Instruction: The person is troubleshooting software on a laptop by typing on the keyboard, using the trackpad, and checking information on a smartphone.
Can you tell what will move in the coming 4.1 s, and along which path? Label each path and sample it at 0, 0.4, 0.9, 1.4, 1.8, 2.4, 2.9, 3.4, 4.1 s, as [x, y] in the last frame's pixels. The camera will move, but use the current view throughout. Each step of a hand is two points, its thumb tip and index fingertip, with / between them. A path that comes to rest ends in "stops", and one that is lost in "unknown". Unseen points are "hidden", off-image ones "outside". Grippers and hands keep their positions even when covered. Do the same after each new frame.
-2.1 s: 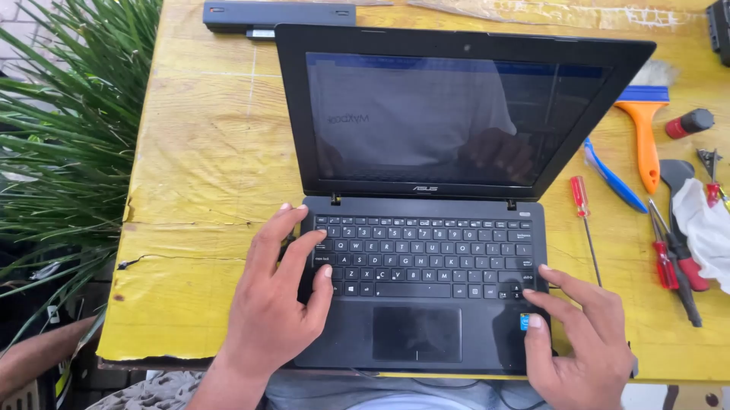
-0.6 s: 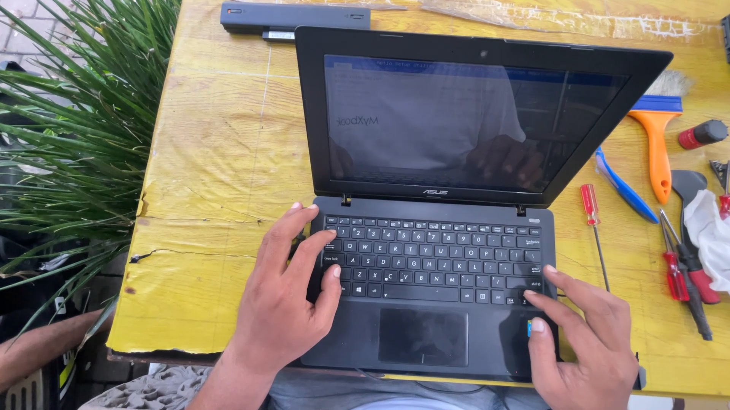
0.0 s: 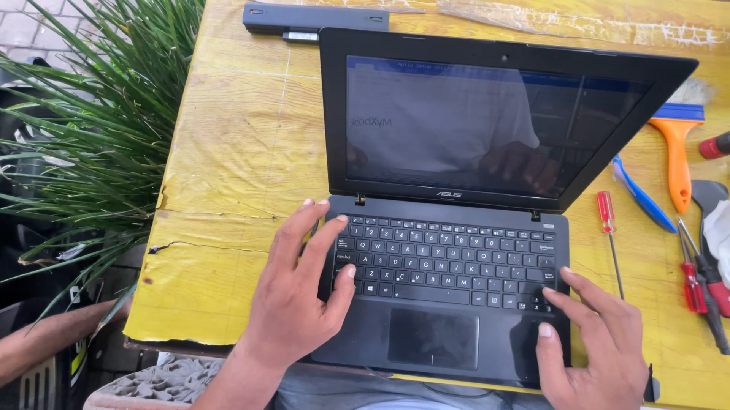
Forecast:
right hand: [549, 319]/[551, 295] [522, 321]/[523, 284] [474, 326]/[472, 275] [558, 314]/[561, 289] [568, 314]/[572, 288] [569, 311]/[567, 290] [566, 310]/[563, 287] [572, 311]/[572, 290] [566, 314]/[543, 317]

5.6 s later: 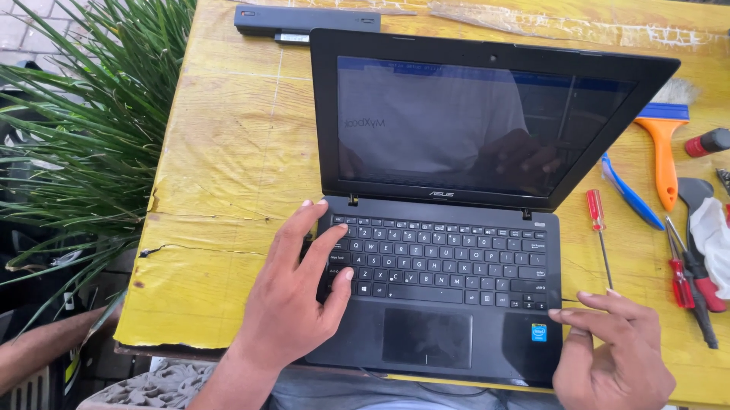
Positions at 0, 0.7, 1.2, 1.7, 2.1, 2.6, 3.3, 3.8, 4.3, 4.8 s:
right hand: [580, 313]/[563, 315] [552, 313]/[521, 310] [570, 315]/[541, 318] [572, 312]/[545, 314] [566, 307]/[540, 302] [569, 307]/[542, 306] [573, 309]/[551, 309] stops

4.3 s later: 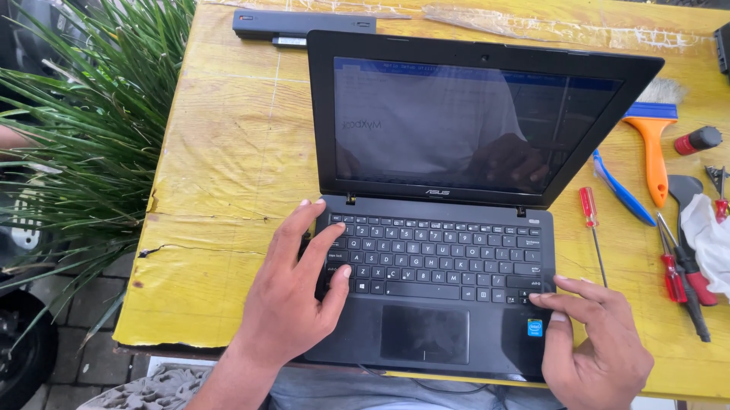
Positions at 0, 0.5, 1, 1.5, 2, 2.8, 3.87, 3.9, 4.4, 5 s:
left hand: [343, 264]/[343, 230] [344, 264]/[342, 230] [344, 265]/[339, 223] [350, 266]/[349, 230] [344, 267]/[342, 227] [345, 268]/[344, 230] [338, 264]/[336, 247] stops
right hand: [567, 302]/[547, 302] [567, 302]/[545, 302] [565, 304]/[546, 299] [560, 301]/[545, 293] [453, 294]/[454, 252] [557, 305]/[556, 283] [553, 302]/[551, 277] [554, 302]/[551, 277] [555, 303]/[552, 278] [558, 303]/[554, 282]

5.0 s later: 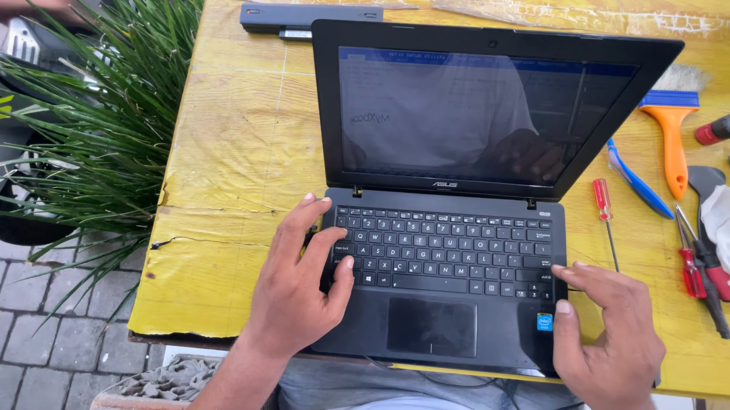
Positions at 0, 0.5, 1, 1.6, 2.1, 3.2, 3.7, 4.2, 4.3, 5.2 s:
right hand: [569, 296]/[565, 274] [585, 295]/[571, 291] [587, 300]/[562, 308] [589, 299]/[565, 302] [560, 308]/[541, 304] [573, 300]/[557, 305] [582, 301]/[564, 302] [580, 299]/[564, 301] [569, 307]/[554, 305] [560, 305]/[546, 301]

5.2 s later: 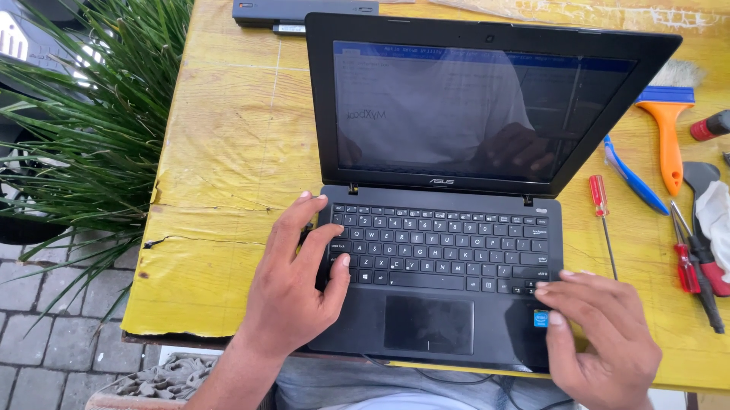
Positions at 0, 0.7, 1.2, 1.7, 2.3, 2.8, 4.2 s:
right hand: [557, 302]/[543, 298] [575, 299]/[557, 293] [574, 300]/[555, 295] [569, 301]/[550, 295] [573, 301]/[554, 294] [541, 312]/[526, 294] [546, 305]/[544, 279]

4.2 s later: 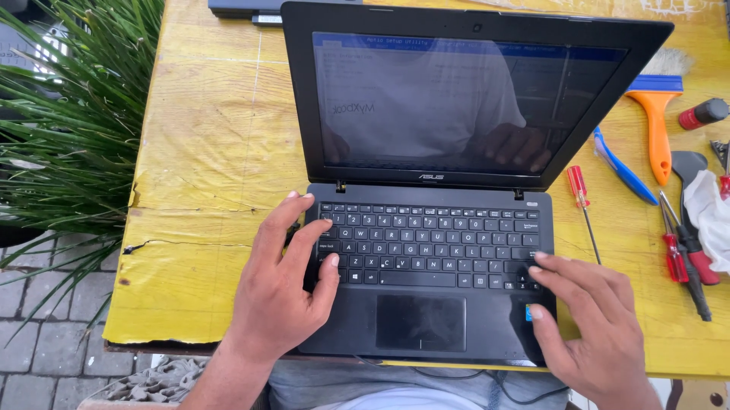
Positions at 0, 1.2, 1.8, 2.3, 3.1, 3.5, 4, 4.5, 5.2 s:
left hand: [329, 253]/[329, 224] [341, 256]/[333, 218] [349, 262]/[356, 220] [345, 260]/[352, 220] [345, 262]/[352, 220] [345, 260]/[351, 216] [352, 262]/[357, 220] [344, 262]/[341, 211] [343, 260]/[338, 210]
right hand: [537, 300]/[534, 274] [535, 305]/[549, 264] [532, 306]/[545, 265] [507, 281]/[500, 240] [516, 259]/[513, 237] [524, 251]/[520, 235] [516, 259]/[511, 240] [418, 280]/[409, 239] [555, 281]/[552, 258]

